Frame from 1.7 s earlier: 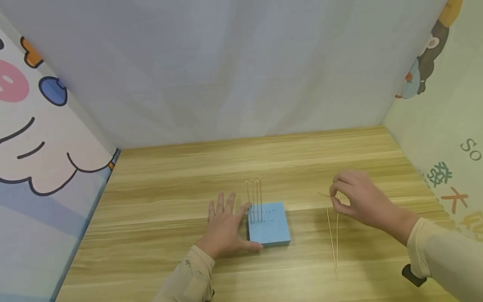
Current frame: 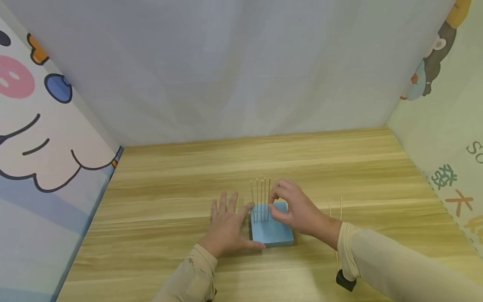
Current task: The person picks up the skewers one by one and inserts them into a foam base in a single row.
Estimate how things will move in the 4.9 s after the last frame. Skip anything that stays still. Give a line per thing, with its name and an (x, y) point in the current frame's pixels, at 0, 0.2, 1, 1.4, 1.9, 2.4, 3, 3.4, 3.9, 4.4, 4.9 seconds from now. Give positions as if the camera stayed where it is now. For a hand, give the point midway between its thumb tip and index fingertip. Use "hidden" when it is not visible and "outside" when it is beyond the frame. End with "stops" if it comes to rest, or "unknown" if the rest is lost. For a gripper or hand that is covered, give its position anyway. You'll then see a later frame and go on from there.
thin bamboo skewer: (340, 232) (340, 232) (340, 232) (340, 232) (347, 233) (356, 240) (343, 186) (297, 185) (280, 199) (277, 199) (273, 199)
right hand: (266, 204) (266, 204) (307, 206) (328, 217) (339, 224) (349, 223) (332, 194) (293, 190) (275, 197) (273, 199) (270, 200)

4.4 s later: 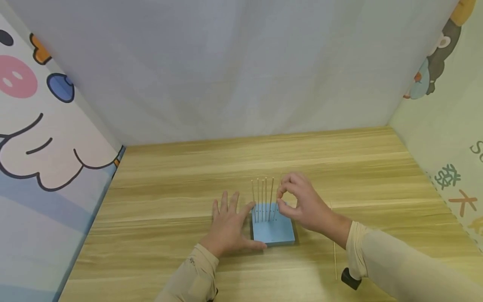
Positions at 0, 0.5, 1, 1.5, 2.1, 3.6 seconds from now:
thin bamboo skewer: (334, 243) (334, 243) (334, 243) (336, 238) (346, 249) (285, 195)
right hand: (275, 199) (272, 200) (305, 211) (326, 228) (335, 232) (281, 200)

